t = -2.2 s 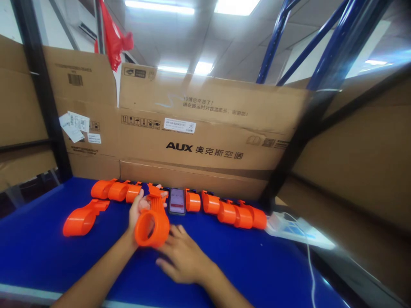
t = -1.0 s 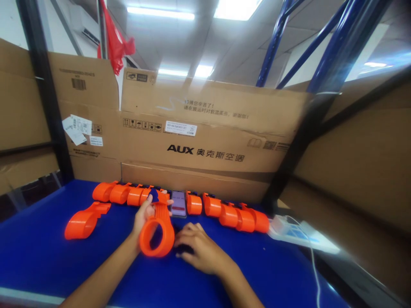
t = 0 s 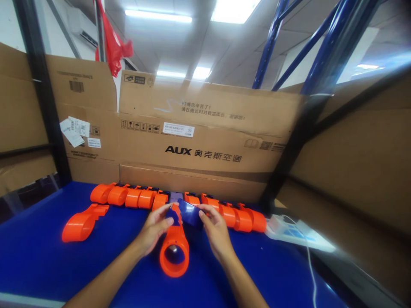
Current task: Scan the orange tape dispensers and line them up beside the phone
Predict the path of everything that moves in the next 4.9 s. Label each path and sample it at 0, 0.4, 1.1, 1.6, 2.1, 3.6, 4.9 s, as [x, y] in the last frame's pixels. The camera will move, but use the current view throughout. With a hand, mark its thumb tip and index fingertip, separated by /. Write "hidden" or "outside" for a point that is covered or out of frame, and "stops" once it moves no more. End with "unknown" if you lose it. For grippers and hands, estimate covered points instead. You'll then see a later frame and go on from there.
orange tape dispenser: [174, 243] [174, 245] [183, 227] [184, 227] [170, 216] [172, 215] hidden
blue plastic side cover: [190, 214] [187, 215] [183, 211] [184, 211] [182, 227] [185, 227] hidden
left hand: [174, 219]/[177, 203] [173, 217]/[175, 203] [171, 212]/[167, 197] [173, 214]/[169, 198] [172, 217]/[171, 203] [173, 218]/[172, 205] unknown
right hand: [200, 210]/[198, 205] [187, 224]/[190, 203] [193, 220]/[192, 208] [192, 220]/[191, 208] [182, 239]/[184, 212] [185, 236]/[187, 211] [200, 222]/[190, 229]

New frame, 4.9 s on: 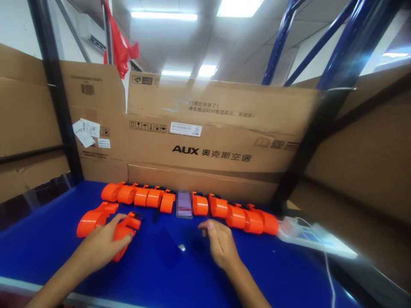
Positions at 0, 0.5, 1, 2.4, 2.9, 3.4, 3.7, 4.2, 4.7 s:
orange tape dispenser: [94, 221] [98, 221] hidden hidden [182, 243] [182, 245] [182, 245] [185, 245] [186, 247]
small metal blade: [182, 247] [182, 247] [182, 247] hidden [205, 209] [205, 211] [204, 212] [199, 209] [189, 209]
right hand: [209, 223]/[198, 229] [211, 223]/[200, 229] [210, 223]/[198, 228] [187, 247]/[183, 245] [207, 213]/[204, 211] [207, 212]/[204, 213] [206, 213]/[203, 214] [206, 214]/[204, 206] [200, 220]/[195, 211]

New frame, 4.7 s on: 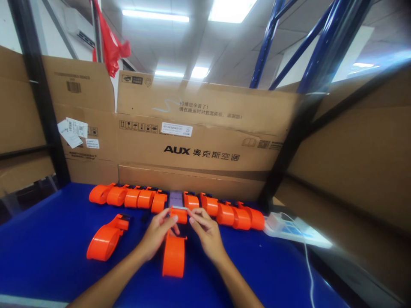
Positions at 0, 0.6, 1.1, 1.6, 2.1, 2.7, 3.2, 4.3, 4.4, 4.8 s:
orange tape dispenser: [175, 246] [166, 234] [168, 245] [169, 241] [164, 244] [174, 252] [174, 253] [170, 251] stops
small metal blade: [180, 208] [164, 206] [170, 216] [172, 203] [175, 204] hidden hidden hidden hidden hidden
black plastic strip: hidden hidden hidden hidden [187, 219] [182, 215] [181, 214] [174, 214] stops
small blue plastic cap: hidden hidden hidden hidden hidden hidden hidden [196, 242] [199, 244] [194, 228]
left hand: [178, 216]/[178, 208] [163, 208]/[161, 214] [171, 216]/[169, 220] [169, 210]/[170, 210] [170, 210]/[173, 212] [178, 220]/[178, 215] [180, 221]/[180, 215] [177, 219]/[176, 215] stops
right hand: [190, 218]/[186, 211] [197, 213]/[191, 214] [198, 213]/[192, 216] [194, 214]/[190, 213] [185, 220]/[185, 215] [188, 220]/[188, 213] [187, 220]/[187, 211] [193, 248]/[190, 239] [198, 250]/[193, 241] [190, 231]/[192, 223]

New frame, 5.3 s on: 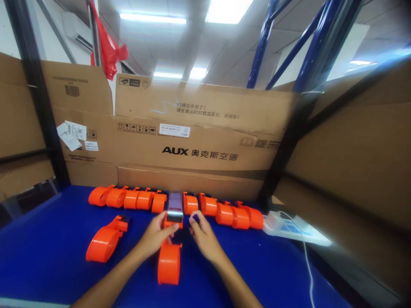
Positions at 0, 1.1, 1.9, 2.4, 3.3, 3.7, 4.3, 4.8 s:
orange tape dispenser: [170, 255] [170, 254] [170, 256] [170, 256] [171, 270] [168, 268] [154, 239] [158, 239]
small blue plastic cap: [195, 218] [192, 216] [185, 228] [183, 227] [178, 224] [176, 224] [153, 204] [156, 204]
left hand: [179, 224]/[177, 218] [177, 221]/[176, 216] [179, 225]/[177, 219] [179, 225]/[177, 220] [181, 233]/[183, 213] [181, 229]/[183, 219] [153, 199]/[167, 202] [157, 201]/[171, 208]
right hand: [190, 216]/[190, 220] [191, 218]/[189, 219] [187, 229]/[190, 236] [184, 229]/[187, 235] [183, 223]/[184, 216] [182, 222]/[185, 220] [170, 250]/[166, 237] [184, 230]/[182, 220]

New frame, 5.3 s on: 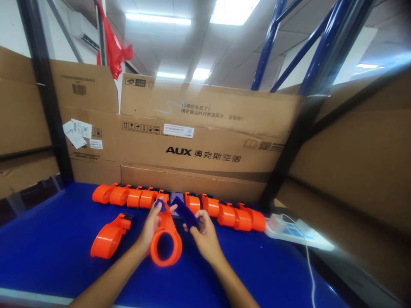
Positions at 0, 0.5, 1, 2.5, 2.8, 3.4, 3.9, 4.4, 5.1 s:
orange tape dispenser: [165, 240] [169, 242] [182, 232] [174, 215] [170, 214] [181, 238] [173, 242] [172, 242] [172, 247]
blue plastic side cover: [185, 213] [187, 221] [184, 214] [184, 226] [184, 225] hidden hidden hidden hidden
right hand: [190, 226]/[195, 217] [192, 214]/[183, 210] [187, 222]/[187, 209] [182, 234]/[185, 213] [182, 233]/[187, 210] [186, 220]/[180, 240] [180, 226]/[180, 212] [178, 222]/[180, 210] [179, 219]/[182, 210]

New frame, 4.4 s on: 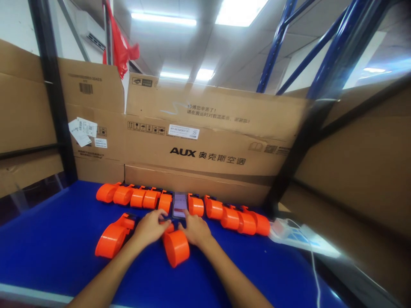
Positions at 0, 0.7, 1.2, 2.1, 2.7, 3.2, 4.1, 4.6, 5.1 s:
orange tape dispenser: [175, 244] [175, 249] [176, 249] [175, 249] [175, 250] [177, 252] [176, 247] [175, 249] [169, 249]
smartphone: [180, 205] [180, 205] [180, 205] [180, 205] [180, 205] [180, 205] [181, 202] [183, 212] [184, 214]
left hand: [169, 221]/[168, 216] [168, 225]/[171, 218] [168, 226]/[171, 218] [168, 224]/[171, 218] [168, 226]/[171, 218] [171, 224]/[169, 217] [168, 225]/[169, 216] [162, 231]/[169, 217] [158, 231]/[167, 217]
right hand: [181, 223]/[184, 212] [183, 221]/[185, 212] [183, 220]/[186, 211] [183, 221]/[185, 210] [184, 220]/[187, 206] [181, 222]/[185, 206] [179, 224]/[182, 209] [187, 233]/[185, 218] [187, 232]/[185, 220]

